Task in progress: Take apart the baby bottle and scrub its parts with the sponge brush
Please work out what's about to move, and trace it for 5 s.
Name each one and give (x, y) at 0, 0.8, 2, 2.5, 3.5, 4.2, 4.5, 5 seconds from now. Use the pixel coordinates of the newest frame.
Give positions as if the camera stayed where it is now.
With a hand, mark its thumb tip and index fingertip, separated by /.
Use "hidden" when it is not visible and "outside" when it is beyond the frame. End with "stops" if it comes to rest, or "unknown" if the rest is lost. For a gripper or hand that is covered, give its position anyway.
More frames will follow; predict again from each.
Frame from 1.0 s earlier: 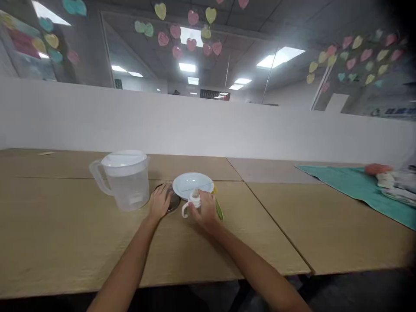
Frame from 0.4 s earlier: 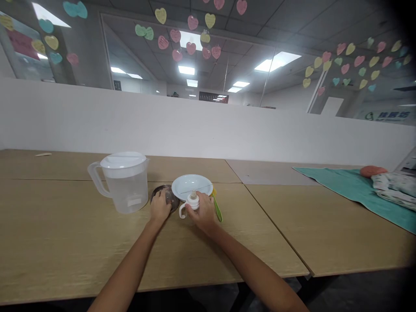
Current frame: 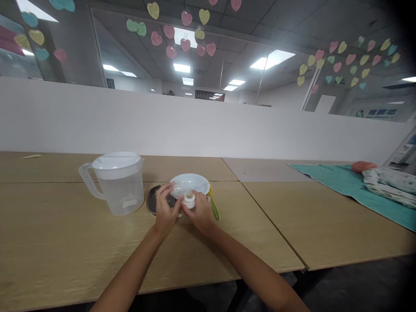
clear bottle cap: (176, 189) (189, 196) (191, 193) (196, 192) (200, 189) hidden hidden hidden
left hand: (181, 197)/(174, 188) (191, 203)/(187, 189) (190, 209)/(186, 189) (192, 211)/(188, 190) (193, 209)/(191, 192) (196, 211)/(190, 191) stops
right hand: (183, 203)/(190, 193) (185, 203)/(191, 187) (190, 199)/(195, 187) (194, 197)/(196, 187) (204, 191)/(204, 181) (202, 189)/(197, 191) (202, 188)/(197, 191) (188, 202)/(192, 194)

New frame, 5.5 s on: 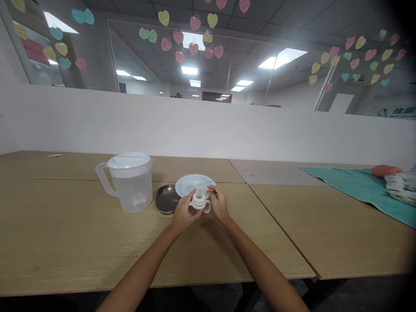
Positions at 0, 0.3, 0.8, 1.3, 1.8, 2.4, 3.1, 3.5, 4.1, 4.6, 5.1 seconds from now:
white screw collar ring: (199, 199) (198, 198) (199, 200) (219, 187) (212, 188) (210, 189) (213, 187) (203, 200) (202, 204) (200, 207) (202, 208)
clear silicone nipple: (199, 194) (198, 193) (199, 198) (219, 189) (213, 189) (212, 189) (214, 188) (210, 196) (203, 209) stops
left hand: (201, 209)/(195, 190) (200, 209)/(196, 190) (199, 210)/(197, 192) (202, 210)/(198, 192) (203, 210)/(198, 192) (203, 209)/(198, 192) (197, 205)/(190, 187) (199, 213)/(198, 196) (201, 214)/(197, 196) (201, 217)/(200, 198) (203, 215)/(202, 198)
right hand: (211, 192)/(207, 188) (202, 200)/(206, 182) (195, 207)/(196, 194) (213, 189)/(222, 182) (208, 191)/(213, 183) (207, 191)/(211, 184) (210, 188)/(212, 181) (197, 205)/(200, 193) (198, 207)/(198, 199) (199, 206)/(196, 200) (204, 201)/(199, 202)

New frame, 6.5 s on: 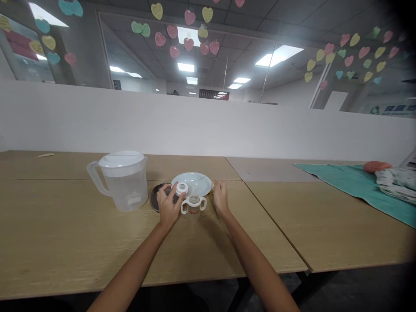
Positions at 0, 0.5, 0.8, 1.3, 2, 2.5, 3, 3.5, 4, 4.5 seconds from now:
clear plastic pitcher with white lid: (125, 180) (125, 180) (125, 180) (125, 180) (129, 179) (143, 175) (148, 178) (146, 179) (141, 173) (157, 174)
left hand: (183, 194)/(178, 184) (181, 194)/(177, 188) (183, 193)/(178, 190) (169, 188)/(158, 181) (147, 186)/(112, 187) (151, 188)/(123, 181) (155, 191)/(137, 179) (154, 192)/(139, 179) (153, 188)/(119, 182) (162, 194)/(132, 179)
right hand: (215, 180)/(215, 185) (205, 189)/(205, 184) (206, 190)/(206, 183) (206, 190)/(206, 185) (200, 199)/(197, 193) (195, 203)/(194, 195) stops

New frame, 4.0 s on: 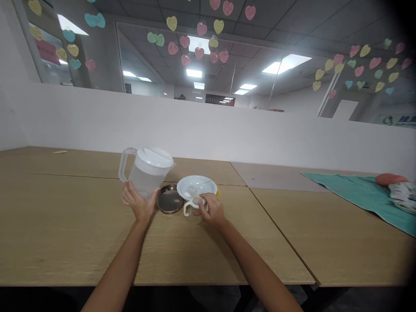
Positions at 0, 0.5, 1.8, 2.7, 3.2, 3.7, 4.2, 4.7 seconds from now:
clear plastic pitcher with white lid: (150, 172) (165, 174) (157, 174) (137, 179) stops
left hand: (159, 188)/(129, 180) (168, 195)/(142, 178) (162, 192)/(135, 180) (151, 189)/(122, 187) (168, 192)/(169, 187) (198, 196)/(197, 198) (195, 190)/(198, 193) (195, 185)/(198, 184)
right hand: (201, 204)/(199, 197) (200, 204)/(199, 197) (200, 204)/(199, 197) (206, 199)/(204, 193) (216, 200)/(217, 203) (221, 194)/(221, 197) stops

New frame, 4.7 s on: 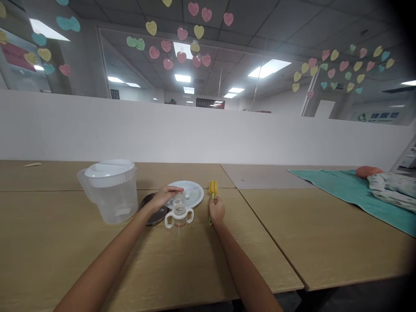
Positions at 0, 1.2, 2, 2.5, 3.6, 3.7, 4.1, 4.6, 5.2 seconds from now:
thin bottle straw: (183, 192) (173, 200) (172, 199) (169, 197) (155, 190) (151, 189) (143, 189) (155, 209) (149, 209)
yellow sponge brush with green handle: (213, 197) (184, 196) (185, 195) (186, 193) (187, 200) (187, 199) (195, 188) (199, 193) (202, 191)
left hand: (181, 192)/(184, 191) (169, 198)/(173, 203) (170, 199)/(171, 198) (169, 198)/(168, 196) (159, 193)/(162, 193) (155, 191)/(158, 192) (148, 192)/(148, 193) (156, 203)/(156, 200) (185, 194)/(186, 191)
right hand: (212, 198)/(211, 199) (197, 203)/(190, 194) (199, 202)/(192, 194) (202, 199)/(194, 193) (202, 203)/(192, 199) (204, 202)/(192, 197) (207, 197)/(202, 191) (211, 201)/(205, 194) (212, 199)/(209, 193)

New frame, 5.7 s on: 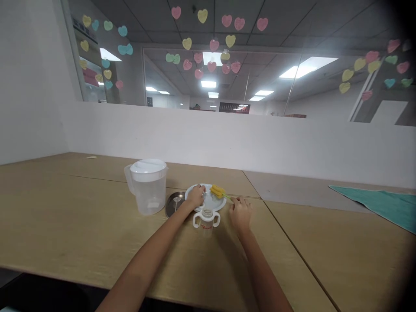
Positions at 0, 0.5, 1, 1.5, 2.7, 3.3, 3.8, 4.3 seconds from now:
clear bottle cap: hidden (201, 193) (192, 192) (192, 194) (177, 190) (182, 199) stops
yellow sponge brush with green handle: (226, 196) (225, 198) (212, 193) (212, 197) (215, 194) (224, 187) (229, 188) (227, 191)
left hand: (200, 197)/(205, 193) (206, 199)/(207, 190) (192, 200)/(195, 184) (188, 201)/(198, 191) (181, 192)/(172, 182) (183, 199)/(185, 190) (214, 201)/(217, 198) (212, 204)/(214, 201)
right hand: (236, 205)/(231, 199) (234, 205)/(230, 200) (227, 202)/(220, 196) (230, 203)/(221, 198) (233, 203)/(225, 197) (236, 202)/(231, 193) (239, 202)/(235, 195) (236, 203)/(233, 196)

